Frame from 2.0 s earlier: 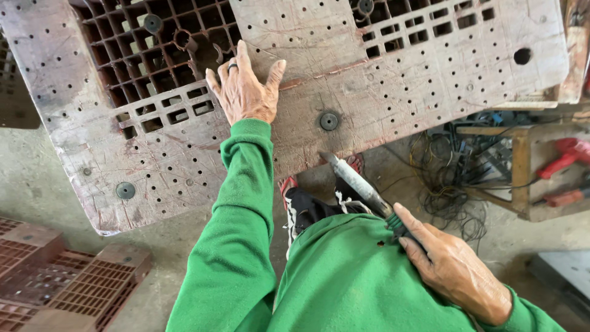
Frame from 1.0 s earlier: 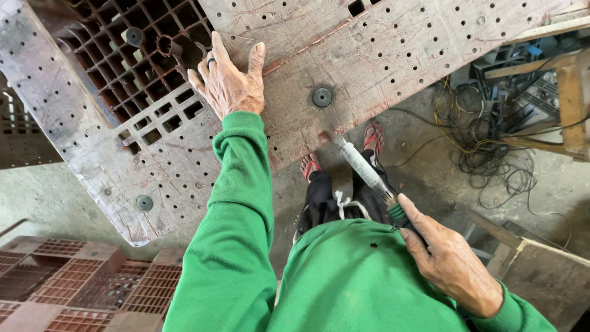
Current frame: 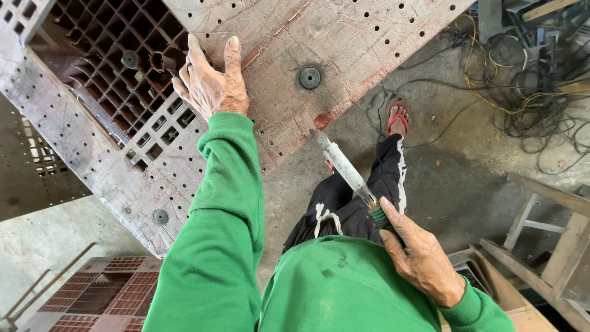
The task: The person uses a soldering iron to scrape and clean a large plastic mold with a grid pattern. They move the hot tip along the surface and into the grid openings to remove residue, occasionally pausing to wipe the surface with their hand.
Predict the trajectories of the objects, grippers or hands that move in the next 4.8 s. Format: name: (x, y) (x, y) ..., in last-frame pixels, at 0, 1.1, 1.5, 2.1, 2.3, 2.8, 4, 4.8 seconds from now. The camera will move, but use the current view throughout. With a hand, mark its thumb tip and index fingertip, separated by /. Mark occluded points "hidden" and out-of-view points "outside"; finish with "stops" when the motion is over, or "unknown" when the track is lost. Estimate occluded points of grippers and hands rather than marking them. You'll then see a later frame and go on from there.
soldering iron with green and black handle: (365, 194) (380, 163) (384, 166) (410, 187) (445, 171) outside outside outside
left hand: (239, 41)/(187, 39) (236, 41)/(188, 38) (238, 41)/(186, 35) (238, 58)/(188, 37) (240, 74)/(200, 48) (256, 102)/(233, 90) (376, 22)/outside outside
right hand: (382, 237)/(384, 197) (403, 217)/(401, 168) (406, 210)/(408, 166) (416, 244)/(413, 215) (452, 231)/(446, 200) outside outside outside

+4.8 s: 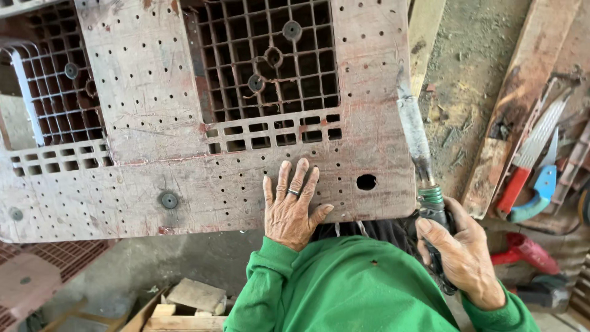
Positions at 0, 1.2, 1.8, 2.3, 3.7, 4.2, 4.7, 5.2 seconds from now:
soldering iron with green and black handle: (424, 173) (393, 137) (398, 141) (399, 135) hidden hidden (365, 54) (325, 80)
large gray-brown plastic grid pallet (mold): (175, 83) (175, 83) (175, 83) (175, 83) (175, 83) (175, 83) (175, 83) (152, 100)
left hand: (332, 207)/(315, 168) (330, 200)/(325, 194) (318, 148)/(306, 122) (322, 141)/(305, 120) (321, 104)/(308, 111) (293, 180)/(283, 173) (244, 216)/(259, 224) (253, 199)/(262, 192)
right hand: (423, 222)/(423, 202) (380, 175)/(387, 169) (384, 175)/(391, 174) (383, 174)/(391, 175) unknown

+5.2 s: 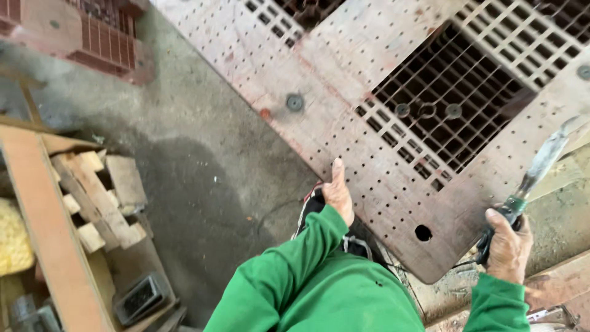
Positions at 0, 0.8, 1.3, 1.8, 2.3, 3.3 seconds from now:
soldering iron with green and black handle: (525, 186) (487, 156) (469, 202) (480, 209) (485, 219) (393, 248)
large gray-brown plastic grid pallet (mold): (406, 55) (381, 42) (433, 21) (412, 2) outside (505, 66)
left hand: (337, 174)/(338, 176) (343, 152)/(326, 153) (322, 128)/(319, 147) (322, 120)/(320, 144) (325, 121)/(311, 123) (312, 84)/(288, 106)
right hand: (492, 214)/(498, 211) (459, 183)/(465, 179) (434, 219)/(444, 218) (438, 217)/(454, 215) (438, 223)/(455, 220) (354, 241)/(363, 246)

